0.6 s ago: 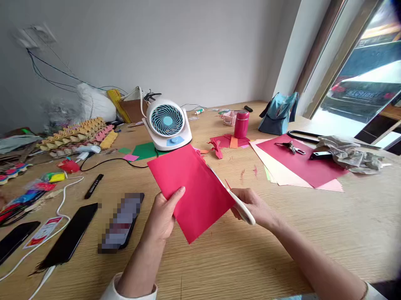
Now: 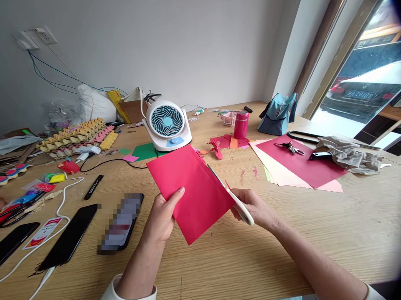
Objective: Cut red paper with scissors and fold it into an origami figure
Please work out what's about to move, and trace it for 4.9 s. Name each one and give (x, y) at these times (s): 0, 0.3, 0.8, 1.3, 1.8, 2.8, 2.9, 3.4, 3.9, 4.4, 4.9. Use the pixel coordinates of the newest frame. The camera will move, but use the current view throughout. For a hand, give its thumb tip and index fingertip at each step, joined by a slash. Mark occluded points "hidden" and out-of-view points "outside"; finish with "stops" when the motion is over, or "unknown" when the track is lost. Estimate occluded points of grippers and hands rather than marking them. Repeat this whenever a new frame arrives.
white-handled scissors: (232, 197) (234, 198) (234, 198) (234, 187) (235, 186) (253, 175) (253, 175) (234, 186) (227, 211) stops
red paper sheet: (190, 193) (190, 193) (191, 193) (191, 192) (189, 187) (208, 187) (206, 187) (181, 181) (166, 180) stops
left hand: (186, 187)/(186, 182) (186, 187)/(186, 182) (186, 188)/(185, 183) (185, 187)/(185, 179) (176, 182)/(180, 177) (198, 189)/(197, 184) (195, 188)/(194, 181) (173, 180)/(174, 175) (157, 180)/(162, 175) (158, 180)/(163, 174) (156, 180)/(160, 175)
right hand: (225, 200)/(235, 211) (227, 205)/(236, 216) (226, 202)/(236, 213) (227, 191)/(231, 199) (224, 198)/(229, 191) (235, 182)/(241, 180) (236, 182)/(241, 180) (226, 192)/(226, 193) (230, 209)/(221, 228) (228, 212)/(222, 233) (228, 212)/(223, 233)

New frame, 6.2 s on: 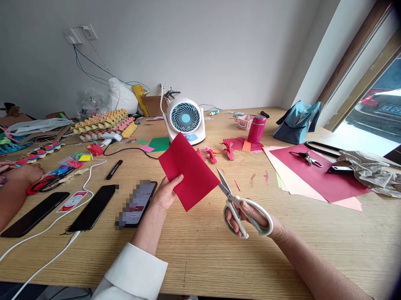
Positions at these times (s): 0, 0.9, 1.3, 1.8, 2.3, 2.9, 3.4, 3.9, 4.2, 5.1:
red paper sheet: (188, 172) (184, 170) (184, 169) (189, 172) (192, 174) (194, 175) (198, 177) (199, 179) (201, 182) (204, 184)
left hand: (184, 175)/(182, 167) (182, 174)/(180, 166) (181, 173)/(180, 165) (186, 177)/(185, 168) (189, 178)/(188, 168) (191, 179)/(190, 169) (194, 181)/(192, 169) (195, 182)/(194, 170) (198, 184)/(197, 171) (200, 187)/(200, 174)

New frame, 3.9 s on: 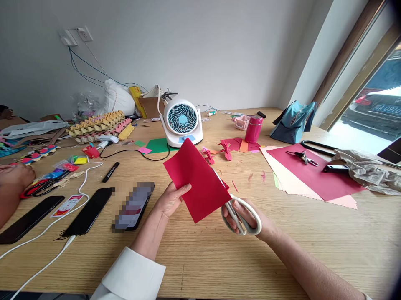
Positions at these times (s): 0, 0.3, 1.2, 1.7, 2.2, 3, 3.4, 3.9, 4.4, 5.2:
white-handled scissors: (233, 202) (233, 200) (234, 199) (235, 198) (238, 197) (240, 195) (239, 195) (240, 193) stops
red paper sheet: (196, 180) (198, 183) (201, 185) (204, 187) (207, 190) (211, 193) (211, 194) (213, 196) (215, 199) (217, 202)
left hand: (192, 184)/(191, 171) (195, 185)/(194, 173) (198, 188)/(197, 175) (200, 189)/(201, 175) (204, 192)/(205, 179) (207, 197)/(208, 182) (208, 197)/(209, 183) (210, 198)/(211, 185) (213, 201)/(214, 187) (215, 203)/(217, 188)

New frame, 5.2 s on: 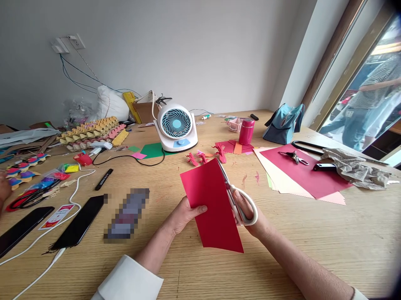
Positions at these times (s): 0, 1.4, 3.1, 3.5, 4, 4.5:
white-handled scissors: (234, 193) (257, 172) (270, 186) stops
red paper sheet: (212, 205) (206, 193) hidden (180, 182) (193, 194) (194, 195)
red paper sheet: hidden hidden hidden (197, 199) (208, 195) (217, 191)
left hand: (209, 207)/(212, 191) (203, 199)/(201, 186) unknown
right hand: (232, 191)/(231, 210) (251, 174)/(248, 184) (226, 167)/(230, 158) (219, 168)/(217, 169) (206, 189)/(206, 178) (212, 187)/(213, 177)

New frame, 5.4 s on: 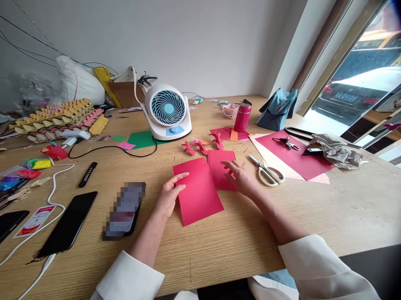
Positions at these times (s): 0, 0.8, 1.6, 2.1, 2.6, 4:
red paper sheet: (197, 191) (188, 176) (177, 193) (201, 194) (203, 200) (198, 181)
left hand: (188, 185)/(188, 173) (177, 179)/(173, 166) (186, 181)/(193, 182) (179, 174)/(200, 180) (196, 187)/(199, 181) (186, 177)/(190, 175)
right hand: (228, 174)/(221, 163) (209, 190)/(210, 187) (210, 181)/(214, 167) (221, 171)/(224, 172) (221, 176)/(219, 163) (214, 191)/(217, 193)

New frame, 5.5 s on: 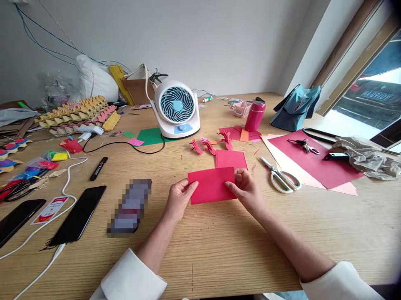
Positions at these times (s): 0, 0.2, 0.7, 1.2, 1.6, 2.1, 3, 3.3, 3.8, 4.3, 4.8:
red paper sheet: (212, 186) (213, 187) (215, 187) (214, 188) (215, 188) (216, 189) (215, 188) (215, 188) (212, 194) (207, 190) (213, 198)
left hand: (201, 183)/(202, 179) (202, 184)/(203, 178) (200, 183)/(201, 186) (201, 184)/(198, 190) (201, 184)/(199, 190) (200, 184)/(194, 194) (199, 183)/(189, 196) (198, 183)/(190, 196) (205, 187)/(205, 185) (201, 183)/(200, 179) (206, 189)/(206, 188)
right hand: (228, 181)/(232, 176) (230, 178)/(231, 170) (230, 178)/(232, 186) (230, 179)/(233, 186) (230, 178)/(233, 186) (230, 178)/(237, 187) (229, 179)/(233, 186) (229, 179)/(233, 186) (226, 182)/(233, 190) (224, 184)/(225, 188) (225, 187)/(228, 190)

